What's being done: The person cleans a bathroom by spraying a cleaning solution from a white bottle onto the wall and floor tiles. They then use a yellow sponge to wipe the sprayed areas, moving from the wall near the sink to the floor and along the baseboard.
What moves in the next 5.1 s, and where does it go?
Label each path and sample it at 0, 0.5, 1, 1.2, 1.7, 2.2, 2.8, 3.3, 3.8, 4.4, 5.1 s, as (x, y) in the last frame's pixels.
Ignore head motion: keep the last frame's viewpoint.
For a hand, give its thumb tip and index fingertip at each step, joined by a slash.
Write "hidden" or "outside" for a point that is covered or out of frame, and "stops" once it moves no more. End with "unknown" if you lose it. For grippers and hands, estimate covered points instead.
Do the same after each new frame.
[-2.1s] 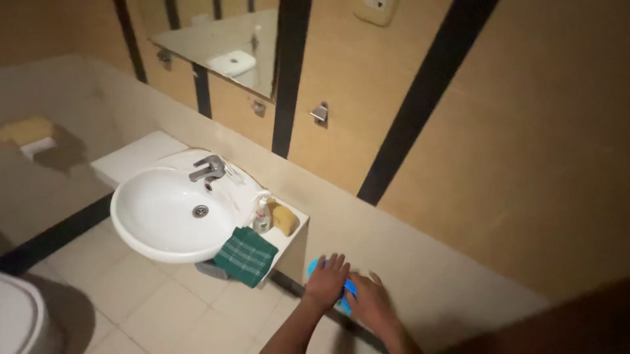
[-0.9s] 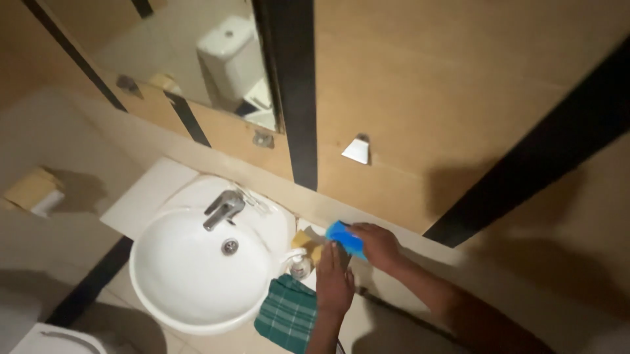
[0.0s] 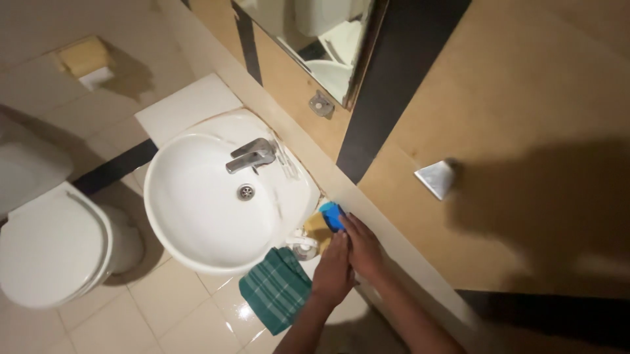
blue scrub brush: (336, 219) (351, 236) stops
spray bottle with white nozzle: (303, 246) (303, 246) (303, 246) (303, 246) (303, 246) (298, 241) (287, 238) (403, 268) (436, 286) (422, 291) (474, 353)
left hand: (348, 268)/(342, 235) (336, 280)/(326, 254) (300, 280)/(294, 248) (304, 268)/(299, 235) (293, 256)/(295, 227) (279, 253)/(285, 233) (264, 252)/(271, 234) (332, 255)/(345, 230) (367, 271)/(392, 247) (339, 257)/(366, 238) (335, 297)/(367, 283)
right hand: (346, 236)/(343, 216) (325, 250)/(319, 228) (308, 244)/(296, 230) (308, 239)/(299, 224) (308, 237)/(302, 218) (289, 247)/(297, 221) (275, 242)/(277, 217) (398, 265)/(413, 246) (429, 284)/(436, 274) (417, 292)/(428, 275) outside

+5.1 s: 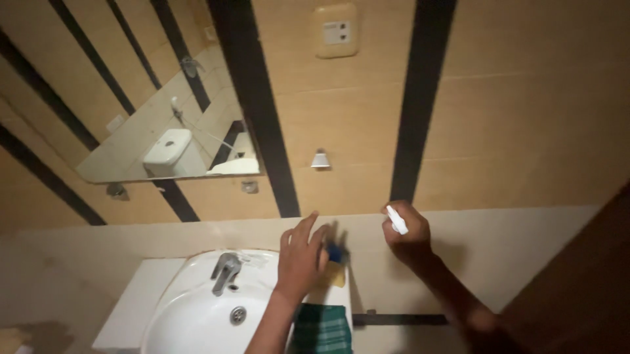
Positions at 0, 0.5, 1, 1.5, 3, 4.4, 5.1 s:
spray bottle with white nozzle: (396, 221) (473, 291) (503, 315) (420, 293) (499, 259) (548, 260) (601, 297)
left hand: (322, 252)/(325, 226) (414, 303)/(425, 277) (437, 328)/(445, 303) (352, 296)/(359, 272) (400, 227)/(416, 209) (441, 224)/(459, 208) (501, 241)/(528, 231)
right hand: (393, 221)/(388, 212) (474, 296)/(473, 276) (504, 325)/(504, 314) (401, 298)/(410, 284) (463, 250)/(479, 247) (520, 243)/(534, 255) (575, 275)/(593, 272)

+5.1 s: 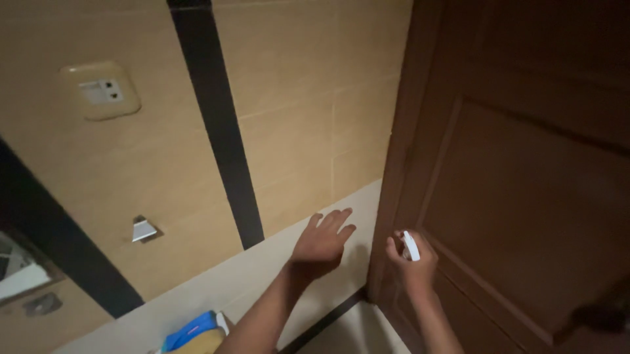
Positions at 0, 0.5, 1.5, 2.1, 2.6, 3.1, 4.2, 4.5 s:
spray bottle with white nozzle: (409, 247) (406, 246) (466, 213) (436, 252) (398, 252) (353, 254) (267, 309) (258, 340)
left hand: (337, 242)/(351, 226) (345, 238)/(358, 223) (403, 221)/(414, 203) (387, 248)/(394, 230) (352, 263)/(356, 244) (310, 288)/(312, 263) outside/(209, 336) outside
right hand: (389, 243)/(397, 235) (398, 240)/(399, 241) (454, 206)/(454, 204) (420, 244)/(428, 238) (384, 257)/(387, 246) (335, 254)/(344, 250) (254, 319)/(260, 311) (245, 347)/(249, 333)

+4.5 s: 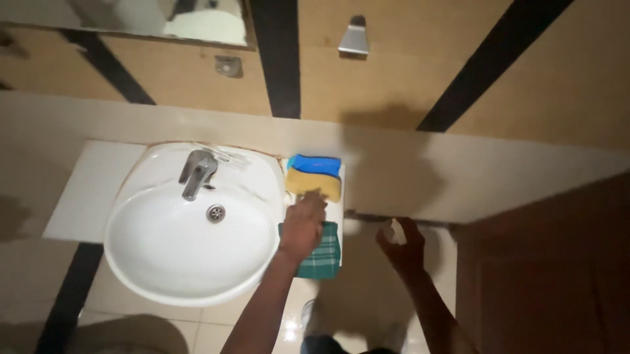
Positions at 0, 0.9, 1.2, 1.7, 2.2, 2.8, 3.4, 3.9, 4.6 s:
spray bottle with white nozzle: (396, 233) (416, 258) (398, 256) (406, 266) (408, 256) (411, 284) (422, 270) (499, 261) (621, 306)
yellow sponge: (313, 185) (330, 202) (323, 202) (325, 184) (323, 202) (322, 219) (317, 224) (382, 211) (558, 244)
left hand: (317, 226)/(325, 209) (327, 207)/(333, 184) (318, 221)/(323, 191) (317, 201)/(312, 183) (320, 220)/(314, 196) (329, 234)/(324, 202) (317, 239)/(316, 207) (379, 226)/(381, 196) (533, 255)/(555, 224)
right hand: (380, 229)/(391, 220) (404, 250)/(415, 245) (386, 250)/(396, 244) (396, 258)/(405, 252) (395, 254)/(406, 247) (398, 277)/(410, 270) (410, 265)/(423, 256) (489, 245)/(493, 238) (602, 281)/(593, 275)

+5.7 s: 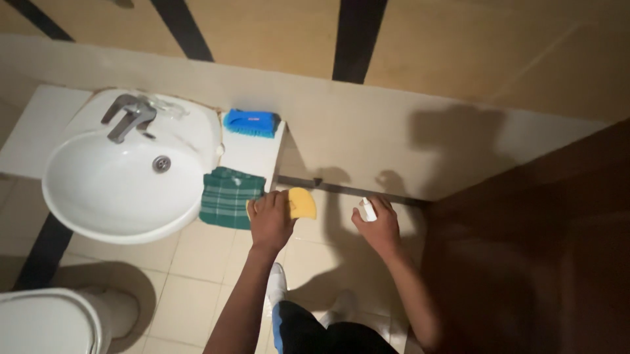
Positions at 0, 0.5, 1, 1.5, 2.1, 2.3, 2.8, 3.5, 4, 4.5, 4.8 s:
spray bottle with white nozzle: (367, 210) (364, 221) (384, 225) (435, 223) (527, 214) (548, 216) (545, 218) (578, 244) (553, 228) (540, 222) (479, 210)
yellow sponge: (288, 204) (289, 214) (307, 209) (360, 205) (490, 179) (511, 176) (521, 180) (530, 190) (493, 180) (479, 181) (401, 183)
left hand: (295, 220)/(285, 192) (294, 228)/(286, 200) (309, 222)/(306, 196) (357, 217)/(364, 188) (472, 189)/(509, 161) (492, 191)/(532, 160) (502, 196)/(545, 164) (509, 205)/(554, 175) (478, 194)/(512, 163) (462, 194)/(497, 166) (394, 199)/(411, 167)
right hand: (356, 209)/(365, 204) (353, 218)/(361, 213) (373, 221)/(381, 217) (432, 219)/(434, 207) (525, 209)/(535, 201) (541, 213)/(556, 205) (549, 216)/(543, 214) (581, 246)/(593, 235) (546, 221)/(563, 211) (530, 219)/(542, 210) (474, 206)/(483, 193)

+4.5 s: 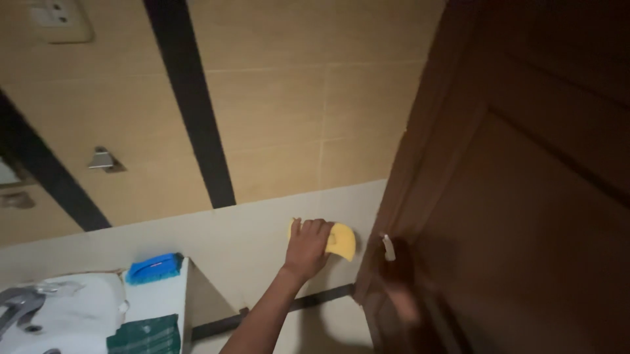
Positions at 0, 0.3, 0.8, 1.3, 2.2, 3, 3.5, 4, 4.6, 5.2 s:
spray bottle with white nozzle: (388, 249) (348, 259) (294, 291) (318, 296) (392, 318) (287, 344) (309, 350) (371, 346) (354, 346) (325, 346)
yellow sponge: (330, 238) (285, 263) (223, 321) (226, 335) (315, 326) outside outside (313, 352) (312, 346) outside
left hand: (327, 252)/(332, 223) (288, 279)/(286, 249) (229, 333)/(217, 308) (234, 350)/(221, 320) (321, 340)/(314, 312) outside outside outside/(309, 339) outside/(309, 338) outside/(275, 349)
right hand: (382, 250)/(383, 240) (344, 258)/(343, 246) (278, 297)/(290, 286) (303, 301)/(314, 290) (378, 313)/(380, 311) (276, 347)/(283, 338) (300, 350)/(306, 341) (364, 331)/(368, 333) (343, 339)/(347, 338) (314, 345)/(321, 345)

